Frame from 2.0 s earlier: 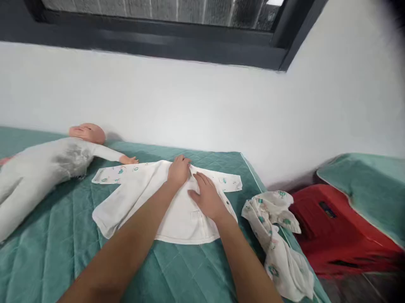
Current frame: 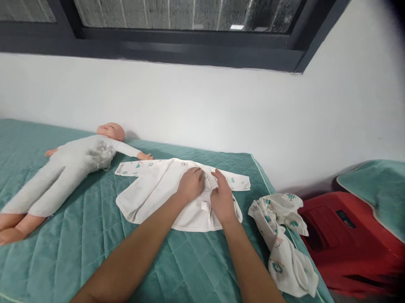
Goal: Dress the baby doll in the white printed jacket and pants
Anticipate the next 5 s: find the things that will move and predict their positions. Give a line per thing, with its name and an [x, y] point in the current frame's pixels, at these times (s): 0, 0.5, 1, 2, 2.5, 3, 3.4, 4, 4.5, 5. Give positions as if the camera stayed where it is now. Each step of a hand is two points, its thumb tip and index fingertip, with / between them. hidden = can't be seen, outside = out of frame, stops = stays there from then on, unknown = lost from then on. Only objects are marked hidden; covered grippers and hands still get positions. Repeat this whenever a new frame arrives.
white printed baby jacket: [184, 197] [179, 196] [177, 191] [177, 195] [177, 196] [173, 186] stops
baby doll: [77, 162] [77, 162] [77, 162] [77, 162] [77, 162] [77, 162] [77, 162] [86, 157] [76, 153] [166, 175]
left hand: [202, 177]/[204, 175] [171, 175]/[171, 166] [171, 171]/[168, 156] [178, 175]/[179, 168] [176, 177]/[178, 169] [167, 202]/[170, 190] [94, 196]/[106, 182] [51, 151]/[70, 161] [36, 147]/[58, 156] [137, 177]/[153, 172]
right hand: [218, 190]/[210, 172] [178, 183]/[179, 170] [194, 172]/[200, 161] [184, 174]/[186, 165] [180, 175]/[186, 167] [173, 199]/[182, 186] [138, 197]/[146, 183] [104, 133]/[125, 129] [85, 121]/[106, 119] [173, 135]/[193, 130]

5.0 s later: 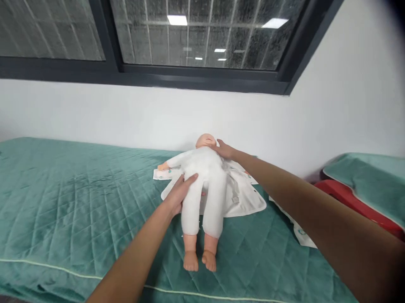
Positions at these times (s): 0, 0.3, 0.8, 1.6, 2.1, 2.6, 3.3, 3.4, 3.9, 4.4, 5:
white printed baby jacket: [233, 192] [233, 192] [243, 191] [197, 192] [201, 193] [202, 192] [202, 191] [201, 191] [198, 195] [240, 194] [211, 172]
baby doll: [205, 175] [216, 179] [216, 182] [226, 186] [231, 190] [231, 188] [231, 186] [230, 184] [225, 181] [218, 182] [221, 185]
left hand: [197, 175]/[197, 173] [211, 178]/[209, 178] [190, 177]/[190, 174] [178, 171]/[180, 174] [179, 170]/[181, 171] [181, 170]/[181, 171] [189, 172]/[186, 170] [191, 171]/[188, 168] [204, 158]/[204, 158] [208, 157]/[208, 159] [223, 189]/[226, 180]
right hand: [208, 144]/[216, 139] [217, 152]/[225, 148] [207, 152]/[208, 150] [190, 169]/[191, 165] [195, 172]/[198, 170] [212, 161]/[211, 156] [244, 167]/[244, 168] [242, 166]/[241, 165] [236, 168]/[236, 162] [229, 171]/[226, 165] [227, 173]/[225, 166]

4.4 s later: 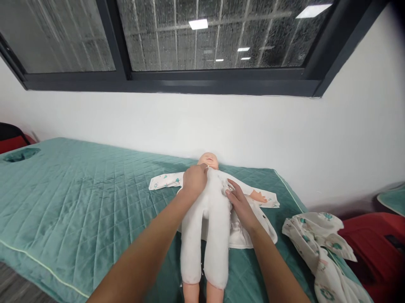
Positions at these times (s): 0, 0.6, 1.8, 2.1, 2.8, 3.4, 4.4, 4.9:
white printed baby jacket: [237, 221] [197, 191] [198, 196] [206, 195] [206, 195] [206, 195] [249, 210] [244, 204]
left hand: [205, 169]/[206, 171] [210, 214]/[217, 202] [203, 216]/[207, 213] [210, 190]/[205, 176] [256, 196]/[259, 192] [246, 184]/[249, 183] [245, 193]/[242, 194] [239, 191]/[243, 185]

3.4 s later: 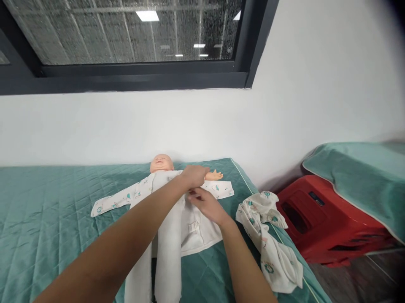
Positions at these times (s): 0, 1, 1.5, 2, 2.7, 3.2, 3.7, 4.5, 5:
white printed baby jacket: [190, 219] [191, 211] [182, 209] [154, 205] [154, 199] [148, 206] [148, 208] [155, 210] [156, 207]
baby doll: [165, 206] [160, 210] [162, 207] [161, 219] stops
left hand: [201, 179]/[205, 176] [201, 188]/[199, 189] [197, 187]/[200, 179] [169, 168]/[169, 172] [156, 171]/[159, 165] [132, 197]/[136, 192] [125, 254]/[130, 231] [115, 256]/[117, 255] [118, 212]/[128, 207]
right hand: [190, 196]/[187, 191] [223, 171]/[231, 179] [196, 172]/[201, 178] [166, 199]/[161, 179] [159, 219]/[136, 204] [154, 202]/[147, 192] [167, 232]/[169, 206] [194, 242]/[192, 226] [189, 193]/[181, 196]

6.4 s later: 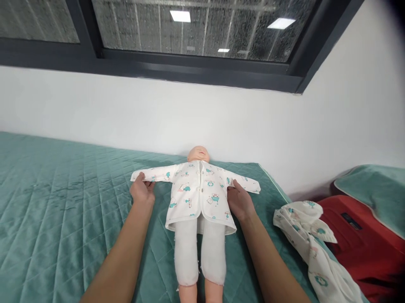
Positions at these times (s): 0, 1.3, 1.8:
left hand: [144, 172]/[144, 172] [147, 177]/[140, 169] [185, 183]/[185, 173]

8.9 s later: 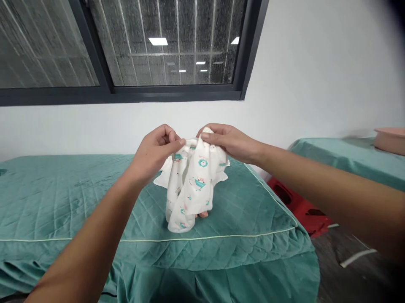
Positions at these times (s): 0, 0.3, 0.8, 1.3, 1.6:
white printed baby pants: [192, 181] [184, 183] [183, 190] [186, 194] [193, 190]
left hand: [187, 142]/[174, 144] [165, 132]/[158, 133] [183, 147]/[179, 146] [182, 159]/[181, 156] [197, 186]/[202, 183]
right hand: [202, 139]/[198, 140] [211, 154]/[210, 153] [195, 159]/[197, 158] [194, 179]/[194, 176] [202, 153]/[195, 160]

